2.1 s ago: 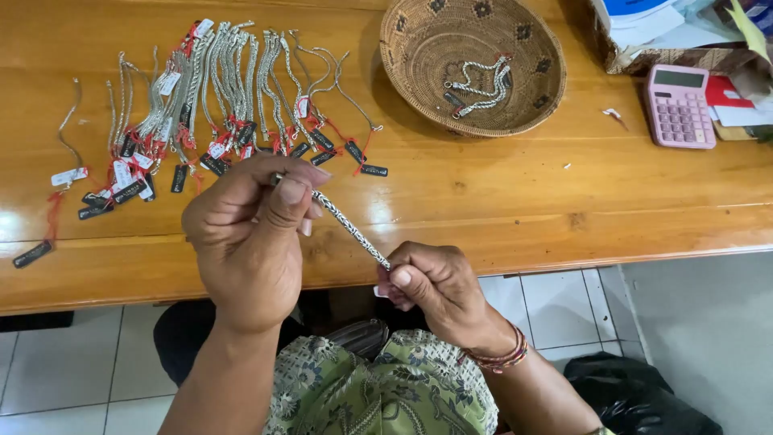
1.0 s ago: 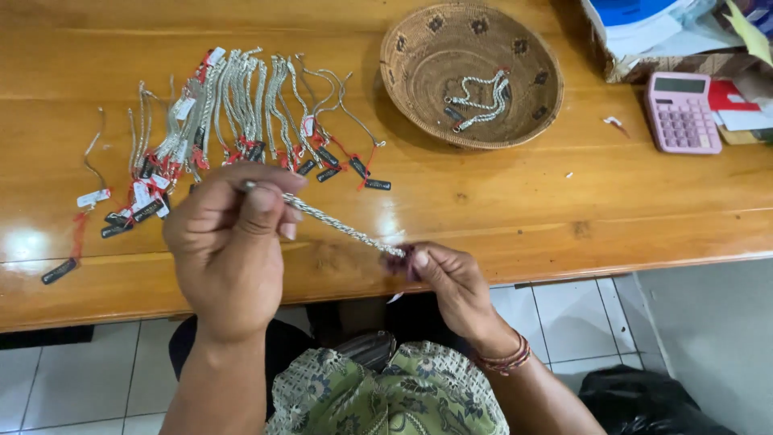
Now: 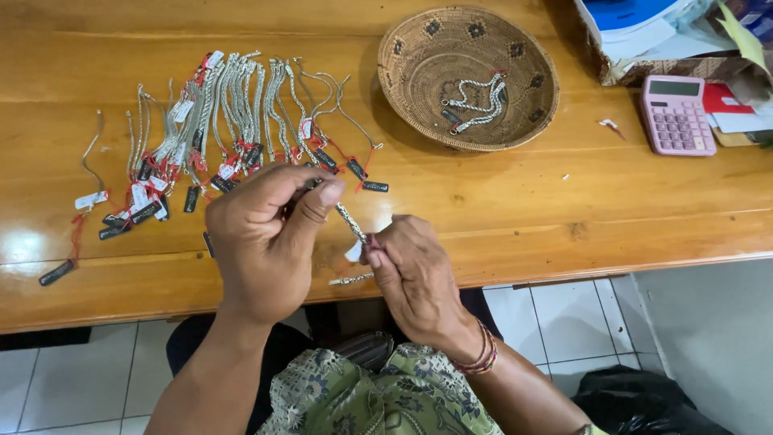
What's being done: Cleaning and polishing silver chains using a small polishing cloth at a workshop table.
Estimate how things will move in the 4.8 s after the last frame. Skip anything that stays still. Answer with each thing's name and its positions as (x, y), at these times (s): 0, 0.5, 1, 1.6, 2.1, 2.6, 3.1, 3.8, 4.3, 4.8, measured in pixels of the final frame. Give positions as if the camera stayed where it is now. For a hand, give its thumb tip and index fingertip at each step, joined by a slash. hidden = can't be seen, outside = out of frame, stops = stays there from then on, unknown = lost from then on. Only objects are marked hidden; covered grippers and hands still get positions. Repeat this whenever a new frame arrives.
thick silver chain with tags: (353, 225) (361, 236) (348, 226) (354, 201) (349, 221) (338, 227) (331, 218) (340, 221) (352, 232) (358, 235)
small maroon polishing cloth: (371, 245) (390, 212) (380, 258) (379, 256) (379, 254) (369, 187) (340, 231) (391, 195) (376, 175) (373, 186)
left hand: (335, 180)/(335, 187) (379, 204)/(389, 199) (313, 168)/(320, 176) (368, 188)/(373, 175) (320, 152)/(321, 163) (369, 164)/(355, 185) (335, 148)/(332, 164) (345, 181)/(323, 215) (374, 188)/(355, 224) (384, 188)/(372, 200)
right hand: (376, 254)/(374, 268) (402, 216)/(384, 239) (388, 263)/(387, 279) (363, 207)/(359, 226) (380, 263)/(384, 275) (362, 195)/(374, 175) (339, 233)/(333, 246) (377, 202)/(364, 182) (381, 190)/(377, 180) (364, 218)/(353, 202)

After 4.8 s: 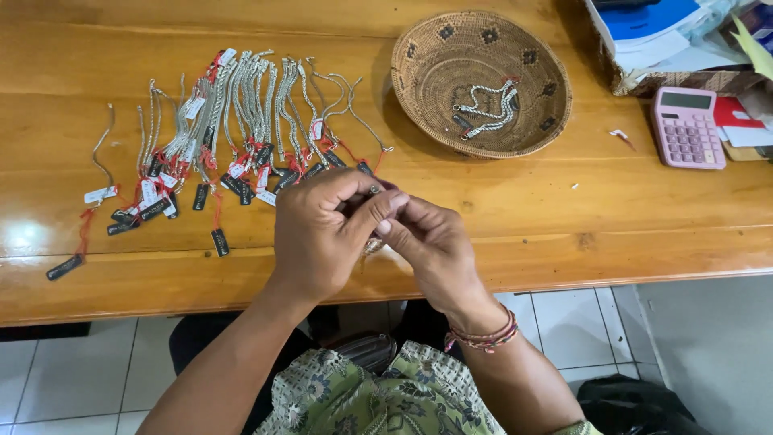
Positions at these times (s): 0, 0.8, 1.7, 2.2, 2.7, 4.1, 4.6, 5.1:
thick silver chain with tags: (372, 239) (370, 244) (396, 247) (340, 228) (357, 233) (383, 236) (369, 247) (370, 199)
small maroon polishing cloth: (387, 190) (382, 214) (391, 215) (357, 257) (404, 209) (397, 225) (385, 250) (411, 207)
left hand: (401, 193)/(388, 205) (379, 185)/(376, 205) (374, 191)/(380, 203) (329, 162)/(347, 181) (363, 214)/(364, 157) (393, 245)/(402, 255) (386, 252)/(386, 264) (371, 209)/(376, 209)
right hand: (377, 222)/(366, 206) (389, 229)/(369, 243) (398, 238)/(374, 248) (359, 259)/(355, 279) (410, 218)/(398, 230) (399, 226)/(386, 204) (388, 250)/(368, 221) (411, 201)/(390, 212)

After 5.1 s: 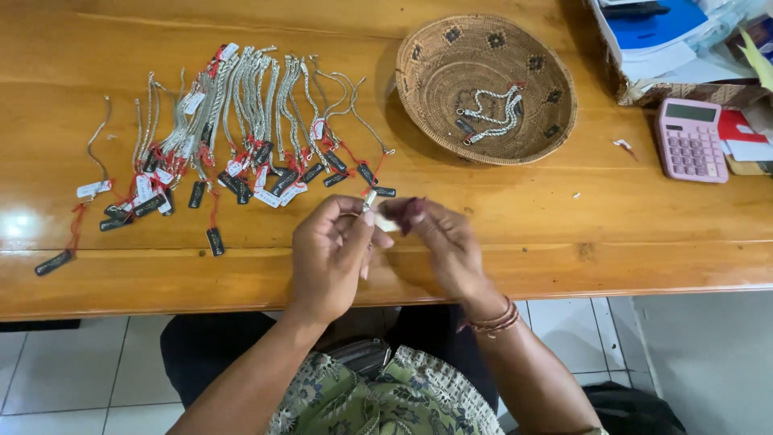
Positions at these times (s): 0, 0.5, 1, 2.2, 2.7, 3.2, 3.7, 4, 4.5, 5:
thick silver chain with tags: (368, 211) (392, 145) (382, 121) (362, 116) (357, 106) stops
small maroon polishing cloth: (409, 214) (417, 173) (387, 152) (356, 162) (376, 156) (577, 72) (474, 135) (377, 191) (398, 170) (407, 171)
thick silver chain with tags: (486, 104) (486, 104) (486, 104) (486, 104) (486, 104) (482, 108) (497, 72) (475, 33) (443, 88) (399, 201)
left hand: (369, 215)/(374, 215) (381, 124)/(371, 119) (368, 85)/(364, 87) (360, 103)/(350, 72) (372, 76)/(372, 39) (463, 117)/(456, 108) (480, 64)/(474, 61) outside (419, 63)/(412, 70) (390, 218)/(377, 208)
right hand: (409, 208)/(388, 218) (410, 179)/(410, 173) (391, 157)/(398, 158) (360, 164)/(357, 155) (386, 158)/(379, 150) (579, 78)/(567, 72) (474, 137)/(455, 144) (379, 194)/(366, 189) (399, 149)/(384, 147) (403, 173)/(405, 185)

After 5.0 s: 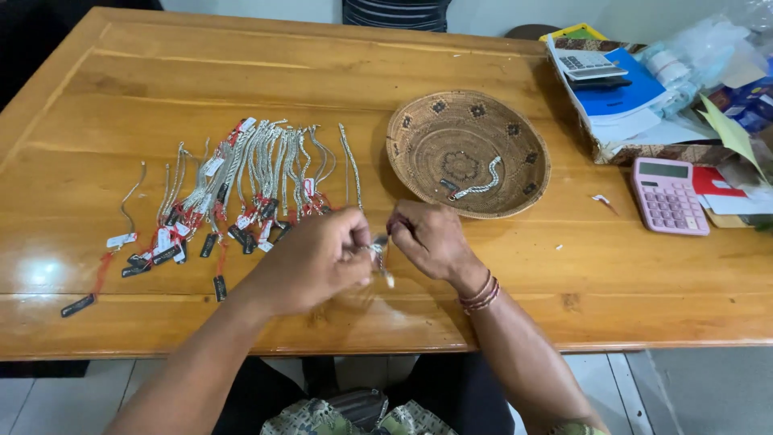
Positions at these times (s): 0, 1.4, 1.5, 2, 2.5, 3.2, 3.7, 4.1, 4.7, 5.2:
small maroon polishing cloth: (396, 224) (367, 225) (367, 224) (367, 222) (362, 224) (399, 195) (404, 186) (410, 177) (422, 170) (408, 186)
thick silver chain with tags: (379, 250) (363, 264) (366, 267) (363, 277) (363, 282) (384, 213) (401, 206) (399, 199) (409, 181) (393, 180)
left hand: (374, 265)/(364, 256) (365, 227)/(379, 241) (365, 229)/(380, 240) (362, 238)/(373, 250) (365, 241)/(376, 252) (384, 203)/(393, 212) (391, 208)/(407, 210) (390, 192)/(414, 196) (406, 192)/(411, 168) (395, 182)/(409, 194)
right hand: (392, 225)/(396, 236) (364, 234)/(364, 226) (366, 227)/(369, 221) (360, 231)/(357, 222) (362, 226)/(357, 228) (397, 205)/(394, 217) (403, 189)/(397, 203) (409, 182)/(400, 189) (417, 178)/(419, 173) (404, 189)/(400, 171)

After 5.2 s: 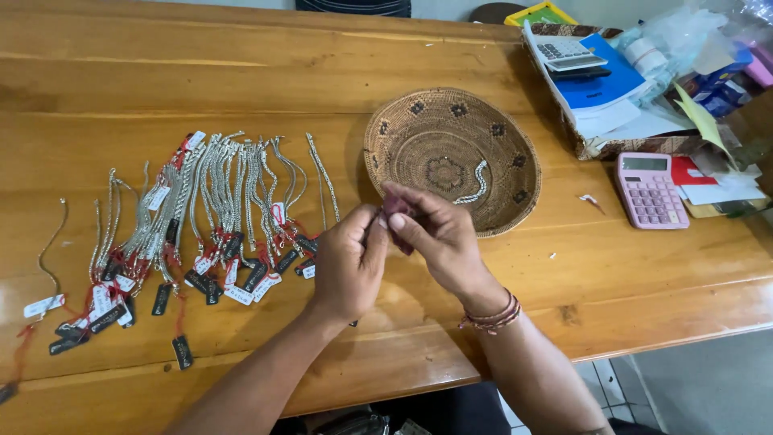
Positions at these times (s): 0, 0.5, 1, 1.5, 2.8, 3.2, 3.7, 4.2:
small maroon polishing cloth: (396, 215) (402, 199) (408, 198) (410, 214) (399, 213) (414, 198) (403, 229) (403, 220)
thick silver chain with tags: (382, 217) (397, 223) (403, 224) (393, 219) (384, 223) (401, 218) (387, 212) (393, 226)
left hand: (383, 214)/(398, 225) (392, 226)/(404, 234) (397, 230)/(408, 233) (388, 222)/(400, 223) (384, 220)/(389, 227) (396, 223)/(403, 208) (381, 220)/(396, 211) (395, 226)/(407, 235)
right hand: (392, 219)/(385, 196) (400, 203)/(396, 217) (406, 200)/(406, 217) (399, 211)/(395, 222) (390, 224)/(392, 212) (414, 202)/(411, 217) (399, 220)/(391, 206) (400, 204)/(398, 225)

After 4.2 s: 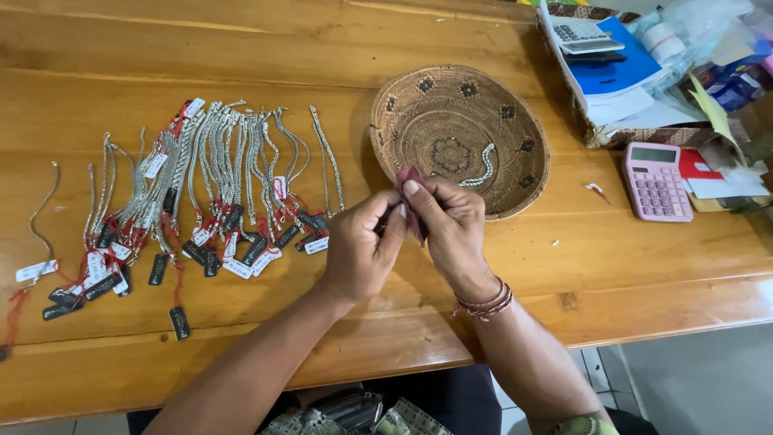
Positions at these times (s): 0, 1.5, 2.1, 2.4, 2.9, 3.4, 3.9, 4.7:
small maroon polishing cloth: (411, 199) (410, 197) (410, 205) (413, 210) (411, 203) (415, 193) (405, 202) (380, 222)
thick silver chain with tags: (400, 205) (398, 216) (396, 212) (378, 256) (396, 209) (390, 204) (382, 215) (378, 180)
left hand: (403, 204)/(415, 215) (396, 204)/(417, 218) (402, 201)/(419, 218) (396, 199)/(413, 208) (398, 196)/(413, 211) (396, 199)/(404, 198) (396, 202)/(403, 205) (373, 180)/(383, 181)
right hand: (409, 183)/(405, 205) (427, 180)/(410, 193) (419, 183)/(406, 200) (403, 187)/(397, 201) (411, 180)/(397, 205) (395, 193)/(395, 196) (393, 188)/(386, 205) (391, 208)/(395, 196)

